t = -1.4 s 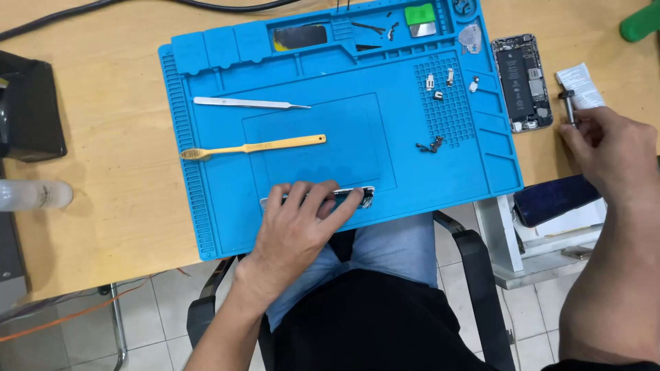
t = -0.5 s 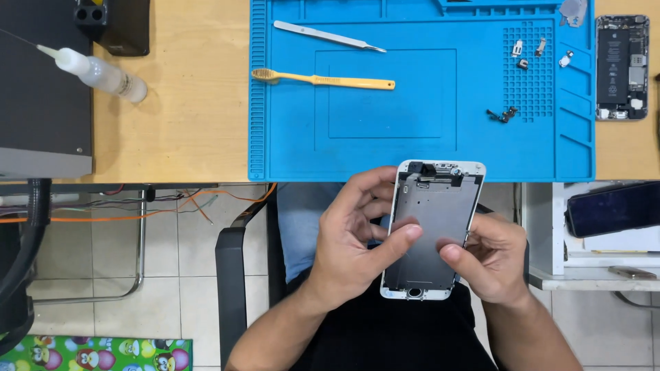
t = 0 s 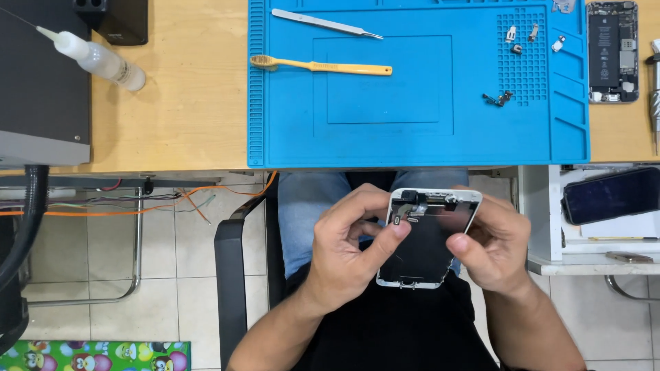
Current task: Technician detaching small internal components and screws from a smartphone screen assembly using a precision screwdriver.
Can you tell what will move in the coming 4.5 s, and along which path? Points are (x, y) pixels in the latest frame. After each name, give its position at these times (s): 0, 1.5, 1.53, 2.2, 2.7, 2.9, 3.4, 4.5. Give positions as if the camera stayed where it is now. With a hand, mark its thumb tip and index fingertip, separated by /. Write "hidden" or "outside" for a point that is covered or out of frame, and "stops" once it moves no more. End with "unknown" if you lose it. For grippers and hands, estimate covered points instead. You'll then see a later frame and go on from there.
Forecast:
white phone screen assembly: (427, 237) (383, 115) (386, 111) stops
left hand: (406, 223)/(403, 210) (307, 121)/(290, 98) (328, 162)/(317, 149) (586, 254)/(559, 273) (526, 247)/(510, 266) (484, 212)/(476, 221) (425, 142)/(423, 113) (422, 129)/(427, 120)
right hand: (452, 235)/(444, 224) (415, 99)/(420, 72) (403, 119)/(400, 96) (298, 230)/(305, 242) (341, 244)/(342, 245) (407, 219)/(417, 228) (445, 151)/(436, 130) (562, 55)/(559, 41)

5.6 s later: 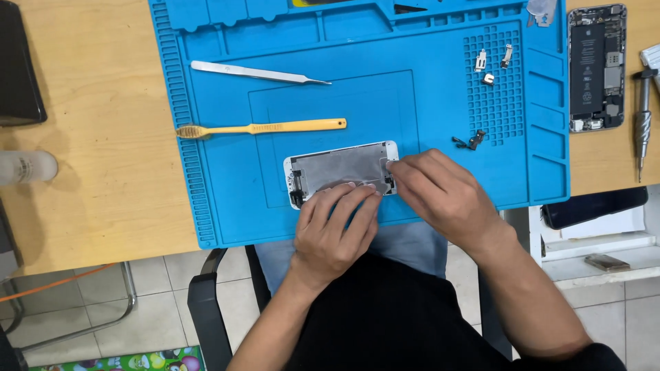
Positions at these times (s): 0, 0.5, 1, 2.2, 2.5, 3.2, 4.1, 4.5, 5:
white phone screen assembly: (341, 174) (341, 174) (341, 174) (341, 174) (341, 174) (341, 174) (354, 183) (357, 184) (356, 208)
left hand: (374, 205)/(380, 194) (374, 198)/(384, 180) (369, 178)/(392, 166) (367, 187)/(388, 169) (368, 187)/(388, 169) (369, 167)/(383, 161) (349, 168)/(365, 165) (347, 170)/(368, 167) (357, 195)/(378, 179)
right hand: (392, 174)/(386, 170) (410, 180)/(404, 172) (419, 182)/(400, 181) (424, 192)/(399, 185) (417, 190)/(396, 185) (410, 204)/(394, 178) (395, 202)/(414, 199) (396, 196)/(405, 198) (405, 219)/(408, 201)

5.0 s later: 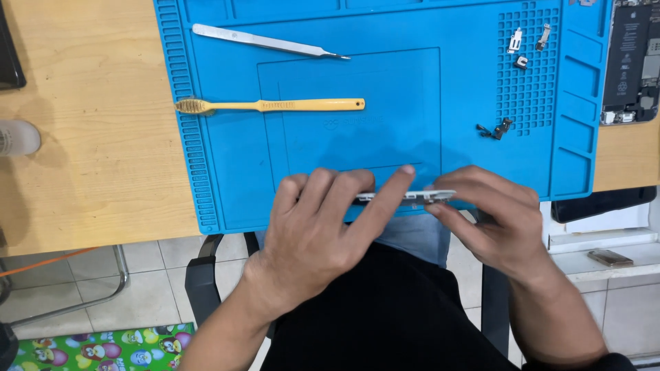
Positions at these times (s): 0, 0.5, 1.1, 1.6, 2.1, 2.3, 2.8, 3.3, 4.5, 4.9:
white phone screen assembly: (376, 198) (392, 244) (394, 236) (395, 233) (396, 236) (394, 236) (407, 232) (398, 261) (507, 285) (507, 289)
left hand: (384, 185)/(410, 168) (407, 232)/(431, 219) (404, 225)/(428, 205) (390, 222)/(423, 198) (396, 227)/(427, 202) (394, 224)/(425, 200) (409, 264)/(401, 202) (387, 239)/(387, 228) (391, 287)/(391, 278) (382, 272)/(386, 270)
right hand: (427, 211)/(431, 192) (446, 245)/(448, 225) (442, 238)/(445, 226) (444, 241)/(447, 226) (445, 238)/(445, 227) (447, 238)/(449, 225) (449, 231)/(444, 215) (405, 265)/(411, 252) (495, 289)/(466, 261) (485, 291)/(461, 259)

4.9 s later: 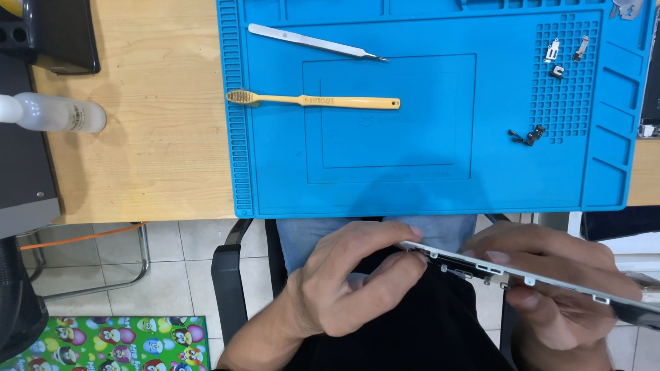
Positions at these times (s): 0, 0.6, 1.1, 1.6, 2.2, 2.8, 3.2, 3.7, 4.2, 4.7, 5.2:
white phone screen assembly: (536, 282) (536, 288) (534, 300) (534, 299) (524, 217) (522, 224) (525, 223) (525, 226) (525, 229) (476, 211) (390, 160)
home button with flex cable: hidden hidden hidden hidden (416, 216) hidden hidden hidden hidden (392, 193) (464, 148)
left hand: (412, 255)/(418, 252) (424, 270)/(405, 264) (423, 275)/(424, 261) (421, 271)/(421, 262) (411, 235)/(407, 190) (408, 220)/(408, 209) (411, 220)/(409, 206) (412, 218)/(410, 210) (410, 219)/(408, 215) (420, 217)/(405, 198) (425, 126)/(449, 114)
right hand: (513, 285)/(489, 254) (534, 297)/(498, 265) (523, 298)/(496, 275) (522, 298)/(493, 274) (500, 230)/(532, 179) (492, 237)/(503, 211) (496, 235)/(512, 209) (496, 240)/(500, 226) (493, 242)/(496, 240) (459, 221)/(479, 182) (566, 153)/(578, 123)

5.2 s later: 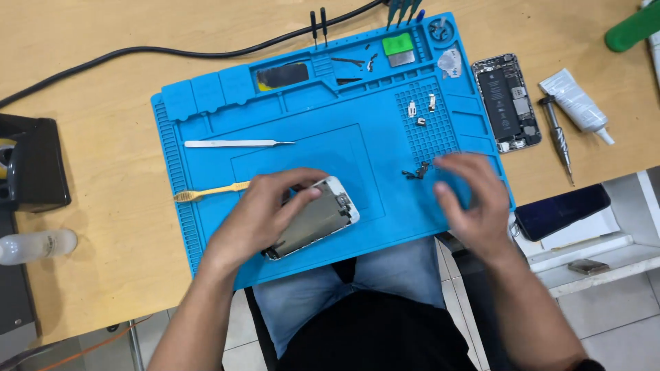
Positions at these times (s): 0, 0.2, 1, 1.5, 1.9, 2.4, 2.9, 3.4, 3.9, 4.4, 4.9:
white phone screen assembly: (309, 218) (325, 213) (328, 218) stops
home button with flex cable: (342, 200) (364, 202) (363, 212) (358, 215) (358, 215) hidden hidden hidden hidden hidden hidden
narrow metal bracket: (432, 102) (432, 102) (430, 104) (433, 103) (444, 149) (401, 235) hidden hidden hidden (364, 209) (363, 207)
left hand: (315, 190)/(334, 176) (344, 188)/(354, 181) (335, 222)/(341, 197) (320, 258)/(318, 234) (347, 276)/(352, 253) (388, 236)/(399, 227) (339, 225)/(362, 213) (364, 214)/(370, 210) (367, 210)/(368, 206) (362, 209)/(362, 203) (345, 227)/(362, 211)
right hand: (437, 181)/(435, 158) (448, 109)/(444, 91) (435, 108)/(433, 99) (432, 113)/(435, 100) (442, 151)/(461, 158) (407, 237)/(416, 243) (383, 213)/(390, 188) (393, 221)/(380, 219) (397, 222)/(378, 224) (388, 224)/(369, 222) (386, 225)/(369, 224)

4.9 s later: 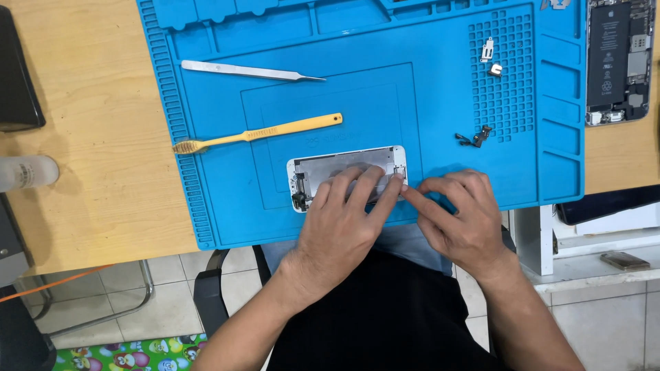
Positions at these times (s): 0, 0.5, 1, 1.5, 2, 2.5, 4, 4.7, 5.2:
left hand: (374, 194)/(399, 180) (378, 197)/(400, 181) (384, 204)/(398, 183) (383, 204)/(400, 184) (380, 209)/(402, 190) (384, 208)/(400, 190) (380, 204)/(400, 185) (379, 205)/(396, 185) (393, 216)/(390, 194)
right hand: (422, 196)/(402, 193) (418, 192)/(403, 190) (420, 193)/(403, 192) (436, 191)/(413, 184) (437, 191)/(416, 184) (421, 183)/(398, 181) (420, 182)/(393, 169) (419, 181)/(391, 173) (432, 179)/(405, 164)

